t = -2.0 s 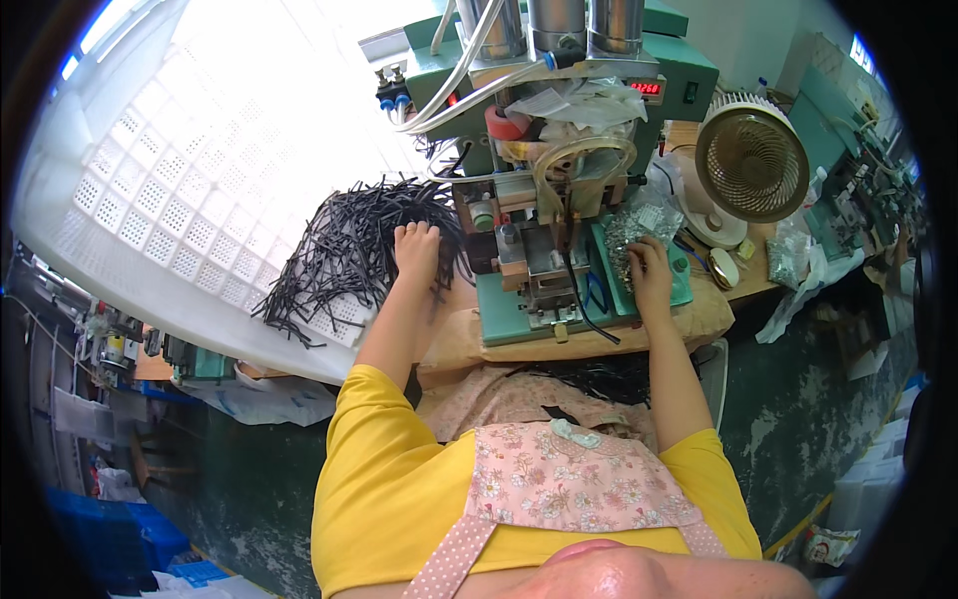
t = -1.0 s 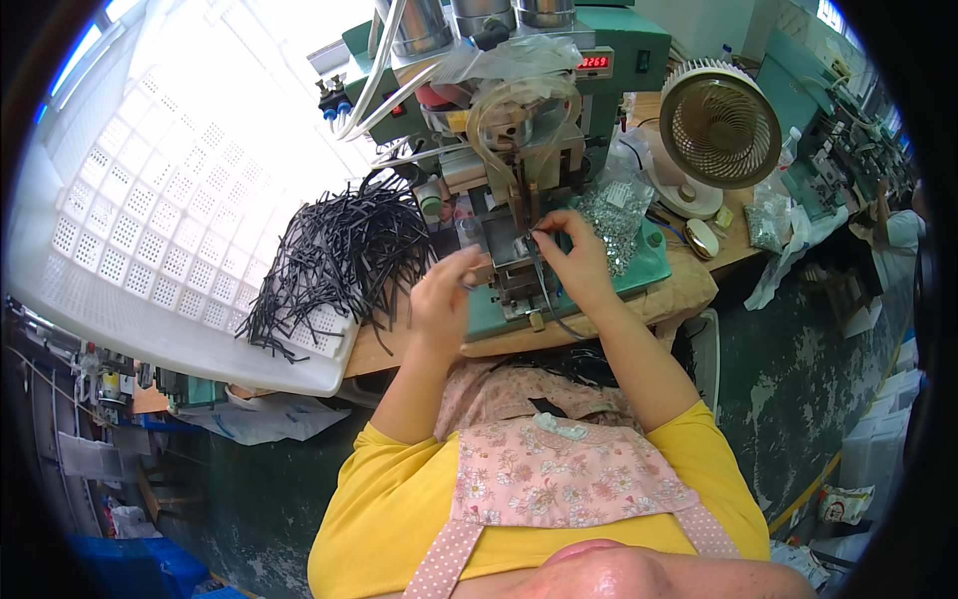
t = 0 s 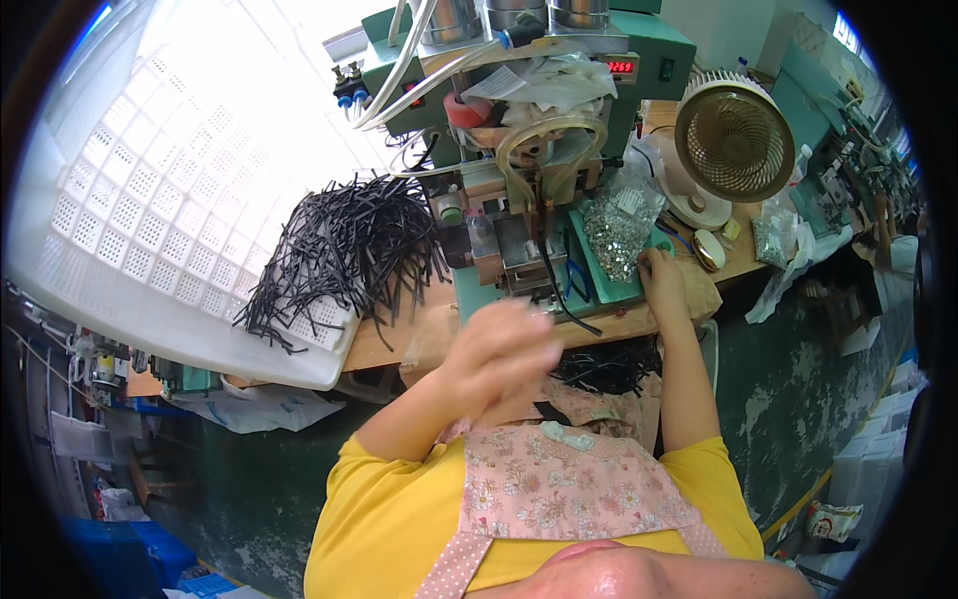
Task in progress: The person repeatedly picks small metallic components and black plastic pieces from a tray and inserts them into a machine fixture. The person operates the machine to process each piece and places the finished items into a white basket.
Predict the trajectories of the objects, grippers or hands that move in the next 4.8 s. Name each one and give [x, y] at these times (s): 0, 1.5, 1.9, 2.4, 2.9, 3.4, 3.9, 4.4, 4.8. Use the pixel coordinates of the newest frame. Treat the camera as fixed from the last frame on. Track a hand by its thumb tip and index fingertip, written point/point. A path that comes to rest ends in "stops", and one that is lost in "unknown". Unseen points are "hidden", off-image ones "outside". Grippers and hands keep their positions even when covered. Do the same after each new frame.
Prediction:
black plastic strip: hidden [397, 249] [559, 292] [556, 298] [560, 293] [560, 293] [560, 293] hidden hidden
black plastic strip: hidden hidden hidden hidden hidden hidden hidden [424, 226] [488, 261]
small metal clip: hidden hidden hidden hidden hidden hidden [589, 229] [550, 230] [539, 236]
left hand: [534, 378]/[554, 352] [403, 256]/[400, 249] [546, 256]/[563, 272] [545, 255]/[560, 271] [458, 282]/[465, 264] [402, 233]/[391, 224] [391, 267]/[386, 263] [430, 229]/[442, 212] [495, 253]/[508, 237]
right hand: [642, 265]/[643, 256] [540, 240]/[552, 227] [604, 220]/[613, 205] [647, 255]/[647, 246] [648, 262]/[647, 258] [647, 261]/[648, 256] [591, 239]/[593, 230] [556, 234]/[557, 226] [544, 236]/[556, 227]

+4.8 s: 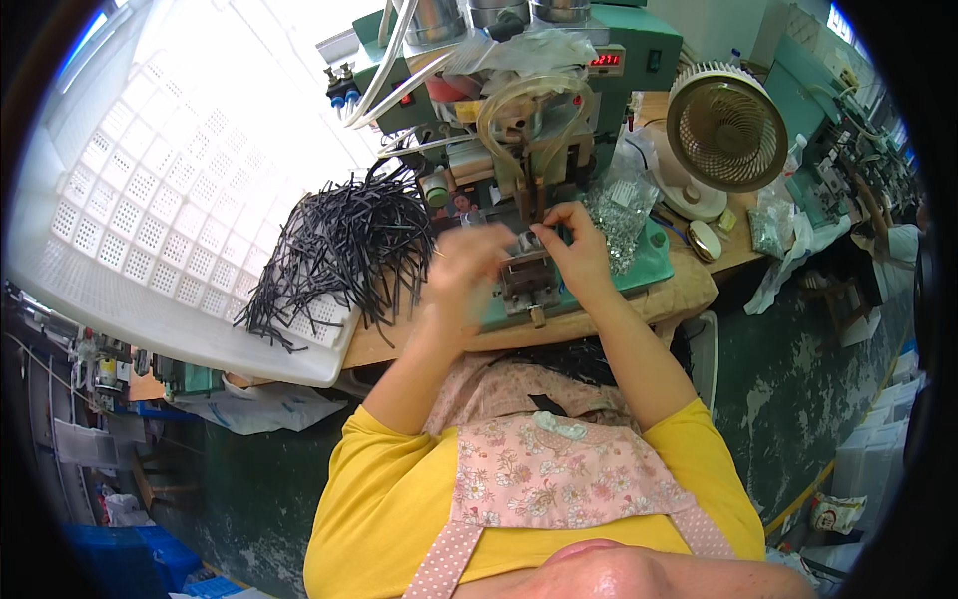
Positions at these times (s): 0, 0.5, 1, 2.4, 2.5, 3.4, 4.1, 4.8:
black plastic strip: [482, 255] [548, 291] [560, 295] [555, 286] [555, 286] hidden hidden hidden
black plastic strip: hidden hidden hidden [351, 238] [350, 237] [550, 290] stops
small metal clip: hidden [675, 216] [623, 256] [549, 226] [546, 227] [530, 241] hidden hidden
left hand: [488, 247]/[500, 231] [553, 289]/[560, 273] [555, 286]/[562, 273] [360, 243]/[351, 232] [358, 239]/[351, 231] [556, 290]/[561, 278] [399, 232]/[385, 218] [370, 233]/[356, 223]
right hand: [538, 229]/[549, 220] [671, 225]/[678, 218] [627, 265]/[625, 252] [557, 232]/[562, 222] [550, 232]/[555, 222] [641, 237]/[645, 225] [610, 235]/[610, 232] [601, 237]/[601, 231]

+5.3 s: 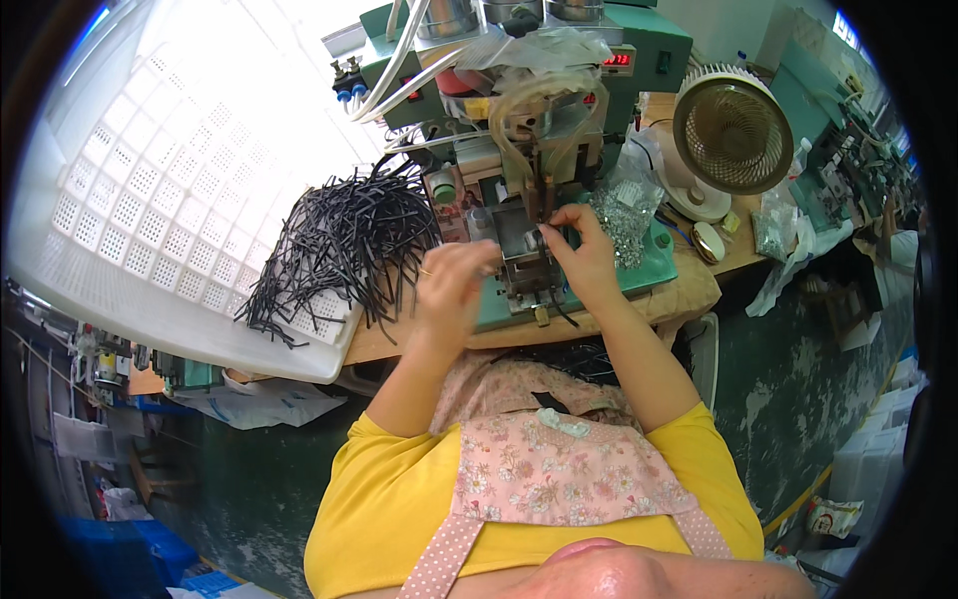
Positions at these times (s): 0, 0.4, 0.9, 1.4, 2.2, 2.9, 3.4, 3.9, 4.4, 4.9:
black plastic strip: [476, 264] [555, 292] [551, 285] [551, 285] [551, 285] hidden hidden hidden hidden hidden
black plastic strip: hidden hidden hidden hidden hidden [332, 247] [420, 178] [415, 199] [420, 198] [554, 292]
small metal clip: hidden hidden hidden hidden hidden [611, 230] [540, 224] [536, 227] [536, 229] [536, 239]
left hand: [484, 263]/[488, 243] [555, 281]/[564, 267] [523, 277]/[526, 264] [438, 212]/[448, 186] [411, 213]/[406, 198] [333, 251]/[331, 252] [436, 199]/[443, 183] [423, 198]/[443, 185] [433, 198]/[451, 189] [547, 279]/[565, 266]
right hand: [543, 234]/[551, 219] [634, 218]/[642, 209] [639, 260]/[638, 253] [619, 234]/[621, 225] [622, 237]/[623, 232] [612, 235]/[613, 226] [542, 227]/[552, 219] [540, 231]/[553, 223] [537, 231]/[549, 225] [563, 225]/[571, 211]

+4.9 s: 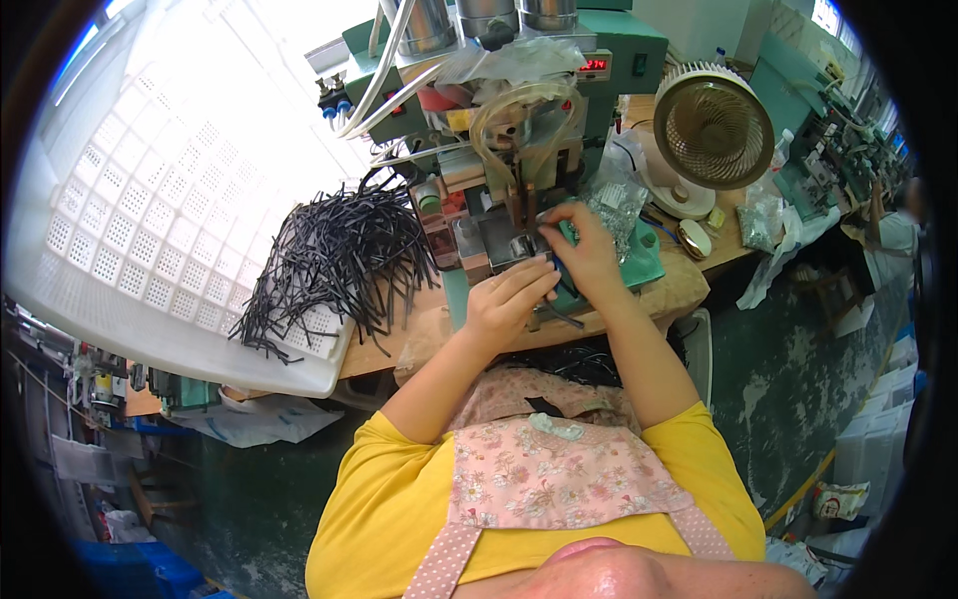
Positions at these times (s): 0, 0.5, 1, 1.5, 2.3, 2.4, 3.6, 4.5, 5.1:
black plastic strip: hidden hidden hidden hidden [383, 239] [447, 264] [539, 299] stops
black plastic strip: hidden hidden hidden hidden hidden hidden hidden [356, 235] [426, 251]
small metal clip: hidden hidden hidden hidden hidden hidden hidden [569, 228] [526, 234]
left hand: [534, 284]/[551, 270] [540, 289]/[550, 270] [481, 273]/[479, 257] [349, 240]/[342, 244] [401, 241]/[406, 226] [462, 265]/[460, 247] [439, 259]/[454, 236] [360, 236]/[357, 240] [444, 256]/[429, 227]
right hand: [547, 230]/[555, 216] [641, 243]/[637, 233] [625, 248]/[623, 239] [604, 238]/[607, 232] [533, 235]/[539, 224] [526, 236]/[539, 223] [602, 241]/[599, 233] [575, 236]/[573, 227] [533, 232]/[543, 220]

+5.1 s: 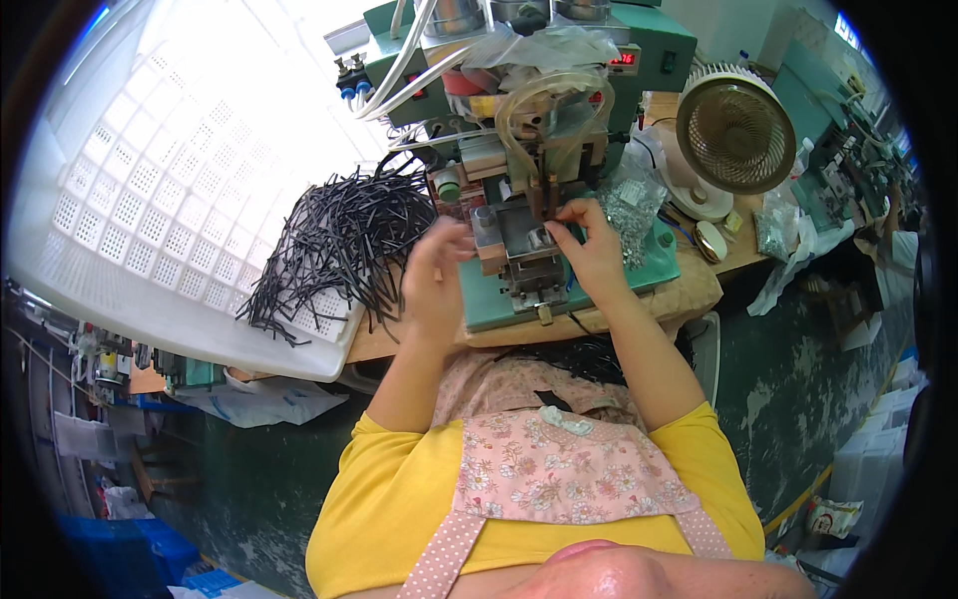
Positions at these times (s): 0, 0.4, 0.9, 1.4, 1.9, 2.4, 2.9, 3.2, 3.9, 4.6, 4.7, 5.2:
black plastic strip: [446, 240] [562, 289] [556, 291] [547, 298] [547, 298] [547, 298] hidden hidden hidden hidden hidden hidden
black plastic strip: hidden hidden hidden hidden [339, 240] [433, 243] [567, 289] [571, 291] [565, 285] [565, 285] [565, 285] hidden
black plastic strip: hidden hidden hidden hidden hidden hidden hidden hidden hidden [350, 223] [365, 219] [563, 288]
small metal clip: hidden hidden hidden hidden [614, 233] [547, 226] [542, 238] hidden hidden hidden hidden hidden
small metal clip: hidden hidden hidden hidden hidden hidden hidden hidden hidden [579, 220] [558, 223] [540, 236]
left hand: [461, 244]/[447, 214] [557, 279]/[567, 260] [562, 286]/[569, 267] [382, 211]/[375, 215] [340, 256]/[337, 251] [447, 244]/[450, 229] [563, 284]/[573, 268] [566, 283]/[573, 268] [382, 223]/[381, 227] [348, 216]/[353, 214] [370, 220]/[377, 210] [557, 281]/[566, 263]
right hand: [552, 225]/[563, 213] [652, 221]/[655, 207] [629, 236]/[627, 227] [624, 229]/[625, 227] [615, 235]/[621, 232] [550, 231]/[559, 221] [648, 231]/[649, 220] [637, 245]/[639, 232] [623, 234]/[623, 227] [585, 230]/[585, 218] [562, 231]/[565, 219] [621, 217]/[630, 210]

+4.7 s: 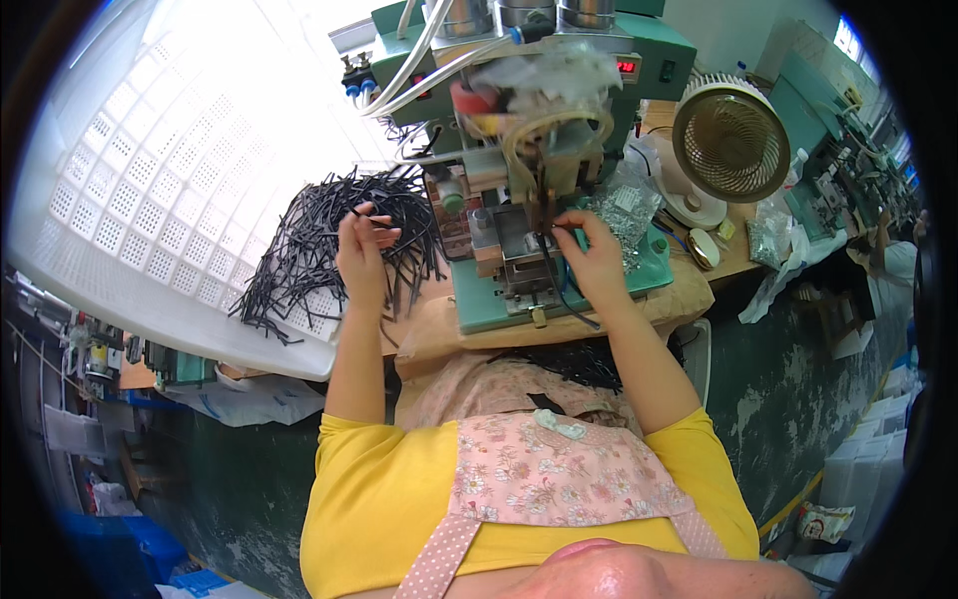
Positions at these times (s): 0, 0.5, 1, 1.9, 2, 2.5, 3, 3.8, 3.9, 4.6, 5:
black plastic strip: [364, 217] [560, 289] [554, 294] [550, 305] [550, 305] [550, 305] hidden hidden hidden hidden hidden
black plastic strip: hidden hidden hidden [414, 234] [417, 238] [453, 189] [433, 186] [554, 296] [556, 296] [559, 286] [559, 286]
small metal clip: [554, 226] [537, 239] hidden hidden hidden hidden hidden hidden hidden hidden hidden
small metal clip: hidden hidden hidden hidden hidden [574, 216] [550, 226] [536, 241] [536, 241] hidden hidden
left hand: [368, 219]/[374, 209] [552, 284]/[561, 266] [557, 290]/[563, 269] [411, 236]/[407, 238] [415, 245]/[412, 243] [454, 219]/[463, 208] [450, 205]/[460, 193] [551, 289]/[561, 274] [551, 289]/[561, 273] [438, 244]/[451, 219] [392, 212]/[392, 193]
right hand: [558, 235]/[561, 223] [616, 223]/[625, 216] [639, 260]/[636, 249] [623, 238]/[623, 227] [620, 240]/[622, 234] [579, 223]/[581, 215] [554, 233]/[556, 223] [644, 258]/[646, 249] [642, 263]/[643, 255] [617, 237]/[618, 229] [615, 239]/[616, 233]

